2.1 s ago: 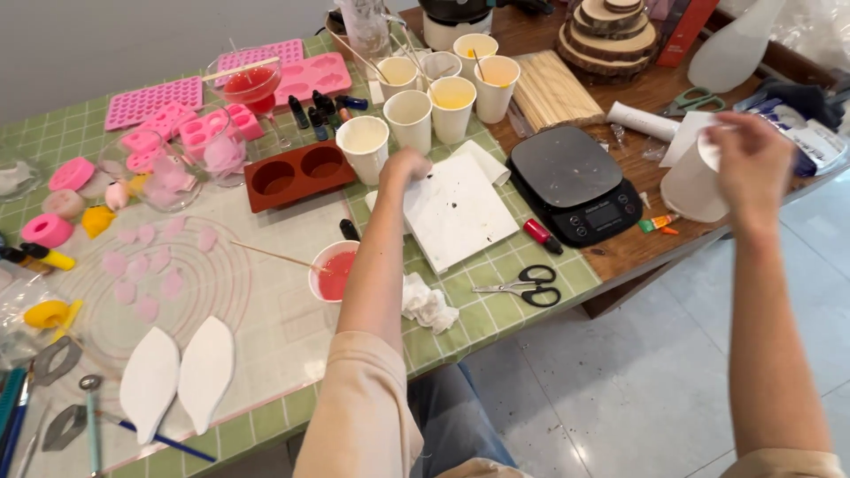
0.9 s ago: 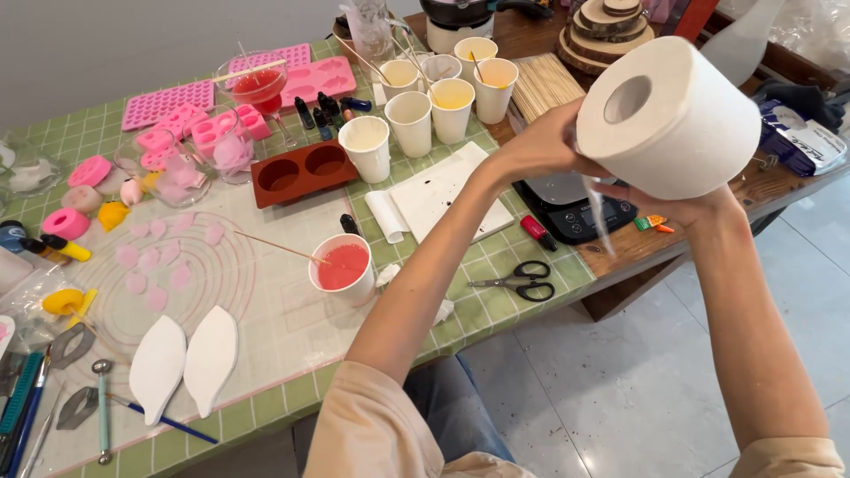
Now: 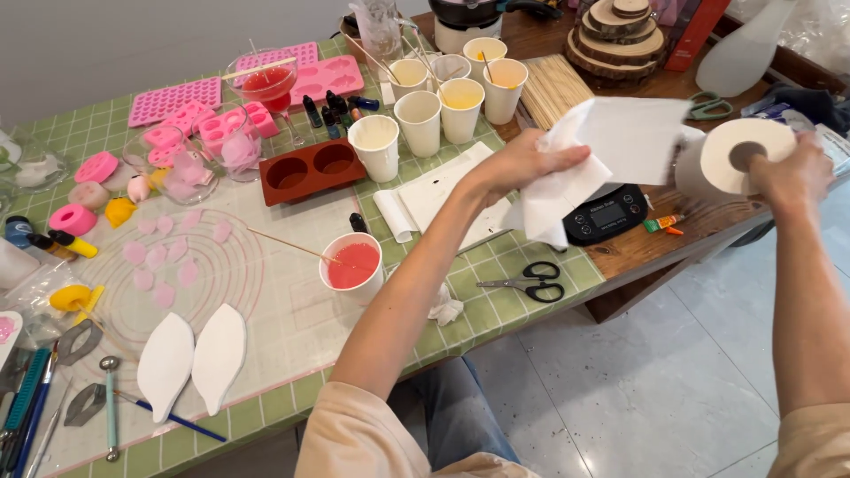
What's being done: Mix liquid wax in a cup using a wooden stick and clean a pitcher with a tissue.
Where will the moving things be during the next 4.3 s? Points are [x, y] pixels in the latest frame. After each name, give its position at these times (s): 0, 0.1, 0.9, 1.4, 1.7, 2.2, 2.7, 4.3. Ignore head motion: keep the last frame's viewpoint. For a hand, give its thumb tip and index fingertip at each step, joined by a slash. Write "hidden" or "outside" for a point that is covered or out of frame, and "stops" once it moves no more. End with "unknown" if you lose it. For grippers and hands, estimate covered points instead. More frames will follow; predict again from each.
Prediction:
white toilet paper roll: [734, 162] [733, 166] [710, 153] stops
torn sheet of white tissue: [591, 159] [557, 162] [597, 118] [621, 108] [609, 116] [592, 137] [602, 177] [422, 193]
stained white square board: [445, 197] [445, 197] [445, 197] [445, 197] [445, 197] [445, 197] [469, 204] [468, 74]
left hand: [589, 155]/[583, 164] [576, 147]/[572, 152] [574, 119]/[564, 134] [583, 100]/[597, 103] [586, 117]/[592, 112] [572, 159]/[572, 160] [466, 187]/[449, 159] [397, 21]/[401, 45]
right hand: [753, 156]/[793, 138] [757, 156]/[783, 155] [634, 99]/[609, 91] [599, 97]/[650, 19] [641, 61]/[623, 68] [650, 67]/[615, 50] [626, 153]/[616, 151] [471, 176]/[447, 174]

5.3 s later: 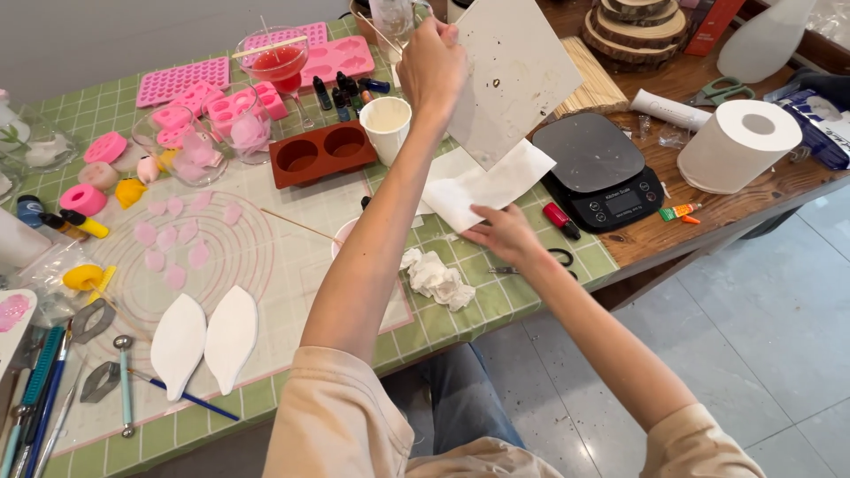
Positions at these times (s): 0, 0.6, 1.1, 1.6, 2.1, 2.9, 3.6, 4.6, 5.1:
torn sheet of white tissue: [485, 186] [486, 221] [486, 221] [486, 221] [486, 221] hidden hidden hidden hidden
stained white square board: [507, 77] [484, 143] [469, 173] [470, 183] [470, 192] [481, 196] stops
left hand: [451, 27]/[449, 38] [449, 87]/[441, 95] [432, 125]/[427, 124] [433, 138]/[429, 133] [440, 153]/[433, 152] [462, 229]/[461, 225] [443, 249]/[447, 245] [443, 261]/[449, 258] [440, 269]/[447, 265]
right hand: [480, 202]/[483, 198] [508, 218]/[500, 222] [536, 203]/[540, 196] [554, 205]/[552, 209] [528, 209]/[525, 196] [514, 224]/[517, 196] [504, 236]/[525, 175] [533, 224]/[534, 183] [550, 208]/[540, 191]

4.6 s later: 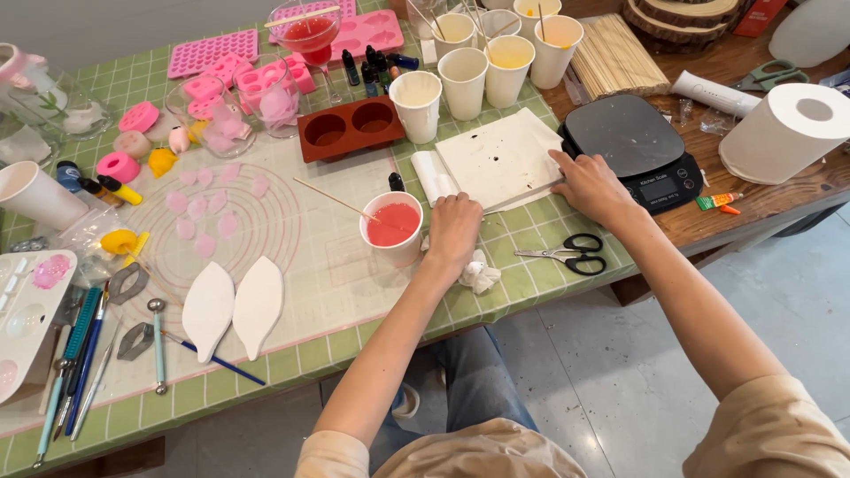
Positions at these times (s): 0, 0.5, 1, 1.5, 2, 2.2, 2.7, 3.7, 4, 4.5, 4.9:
crumpled white tissue: [478, 274] [478, 274] [478, 274] [478, 274] [478, 274] [428, 262] [432, 266] [444, 269] stops
thin wooden stirring stick: [333, 199] [333, 199] [333, 199] [333, 199] [333, 199] [333, 199] [347, 203] [374, 210] [382, 200] [373, 173] [368, 206]
left hand: [461, 225]/[467, 222] [459, 232]/[466, 228] [468, 210]/[464, 190] [470, 208]/[453, 164] [485, 246]/[483, 218] [364, 230]/[359, 250] [356, 168]/[361, 185] [381, 159]/[376, 186] [379, 156]/[377, 184] [368, 156]/[366, 180] [367, 164]/[370, 185]
right hand: [552, 191]/[555, 150] [570, 175]/[560, 158] [524, 185]/[535, 155] [539, 170]/[554, 146] [492, 235]/[487, 215] [446, 271]/[443, 233] [447, 269]/[449, 252] [450, 263]/[453, 248] [452, 263]/[453, 248] [452, 264]/[453, 249] [451, 262]/[439, 241]

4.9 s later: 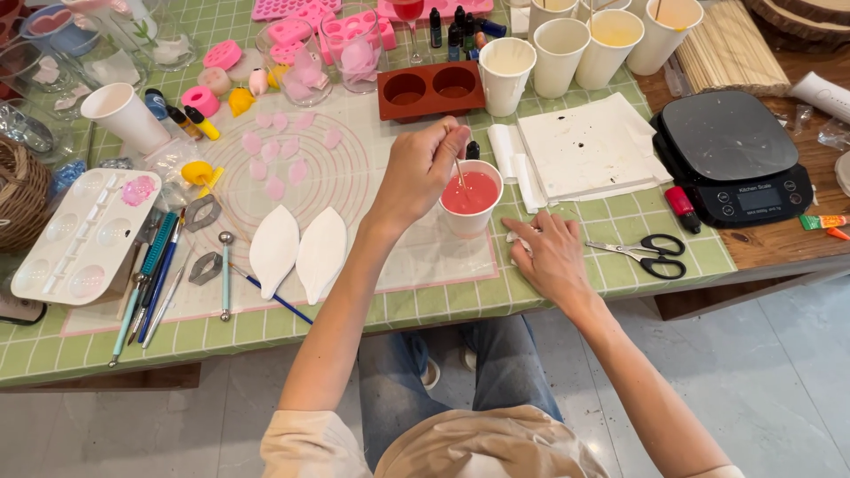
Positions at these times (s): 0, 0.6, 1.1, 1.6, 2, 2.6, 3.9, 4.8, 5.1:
crumpled white tissue: [525, 243] [599, 211] [588, 212] [576, 212] [606, 207] [622, 224] stops
thin wooden stirring stick: [458, 170] [452, 179] [460, 179] [467, 182] [461, 175] [451, 178] [449, 169] [448, 156] [438, 169]
left hand: [463, 127]/[457, 150] [454, 140]/[450, 166] [459, 142]/[455, 168] [472, 144]/[468, 162] [460, 142]/[461, 159] [459, 135]/[457, 153] [461, 130]/[458, 146] [450, 126]/[448, 147] [446, 123]/[442, 144]
right hand: [517, 243]/[507, 220] [579, 202]/[594, 193] [545, 217]/[548, 215] [557, 210]/[571, 202] [581, 203]/[597, 203] [463, 241]/[496, 186] [467, 234]/[503, 180] stops

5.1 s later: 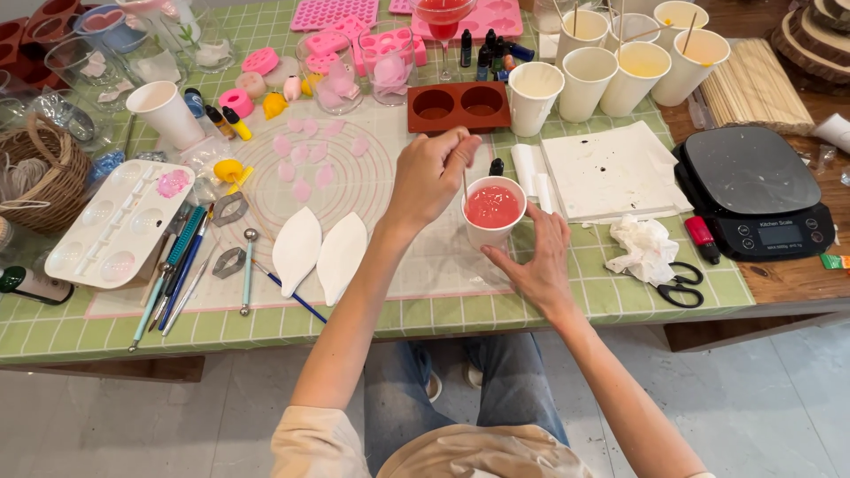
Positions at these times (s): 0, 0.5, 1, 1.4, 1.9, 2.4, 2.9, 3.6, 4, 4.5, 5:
thin wooden stirring stick: [465, 182] [482, 192] [504, 179] [495, 186] [493, 185] [500, 178] [487, 171] [489, 184] [505, 182] [496, 170] [491, 179]
left hand: [476, 138]/[470, 159] [493, 145]/[481, 167] [526, 142]/[514, 159] [519, 140]/[504, 158] [508, 139]/[498, 158] [506, 139]/[496, 158] [505, 138]/[490, 158] [515, 142]/[502, 157] [518, 148]/[505, 164] [508, 142]/[495, 159] [515, 141]/[498, 156]

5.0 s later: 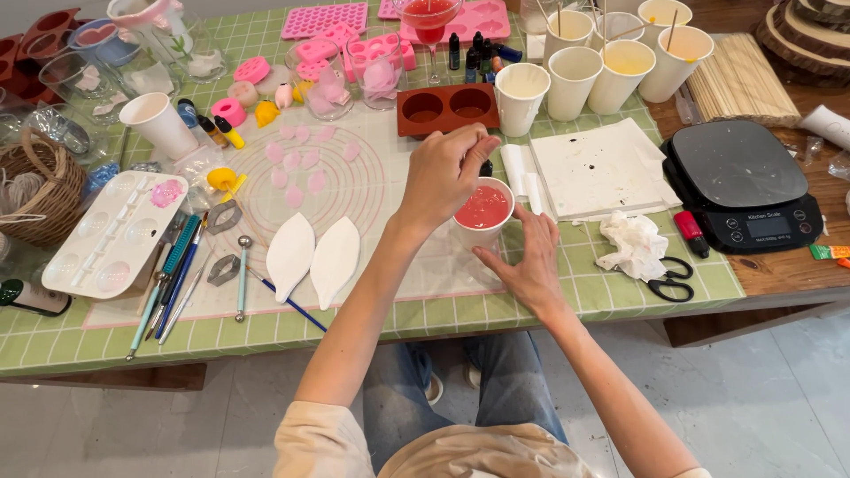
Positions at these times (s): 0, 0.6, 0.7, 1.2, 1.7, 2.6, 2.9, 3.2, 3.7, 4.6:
thin wooden stirring stick: [475, 179] [490, 183] [474, 172] [476, 192] [477, 191] [504, 187] [486, 182] [484, 176] [482, 177] [475, 162]
left hand: [497, 141]/[482, 156] [498, 144]/[486, 162] [492, 139]/[480, 157] [499, 151]/[485, 163] [493, 144]/[479, 164] [532, 129]/[516, 149] [513, 126]/[501, 141] [502, 121]/[485, 145] [506, 137]/[488, 155] [478, 139]/[472, 143]
right hand: [476, 252]/[515, 203] [477, 253]/[516, 202] [477, 253]/[515, 202] [477, 252]/[515, 201] [478, 253]/[516, 201] [477, 254]/[513, 204] [477, 254]/[514, 205] [478, 254]/[516, 205] [478, 255]/[517, 205] [512, 236]/[529, 202]

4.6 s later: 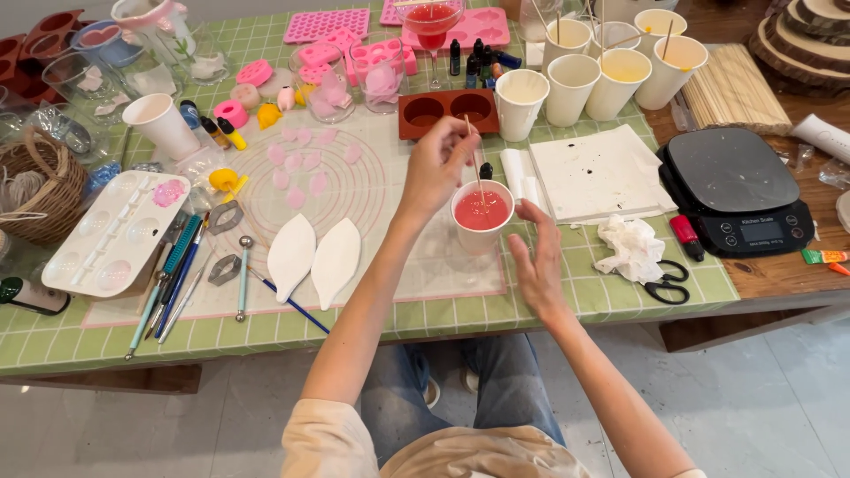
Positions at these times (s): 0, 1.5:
thin wooden stirring stick: [475, 162] [561, 160]
left hand: [478, 139]/[473, 144] [503, 249]/[470, 190]
right hand: [511, 235]/[527, 202] [579, 145]/[586, 145]

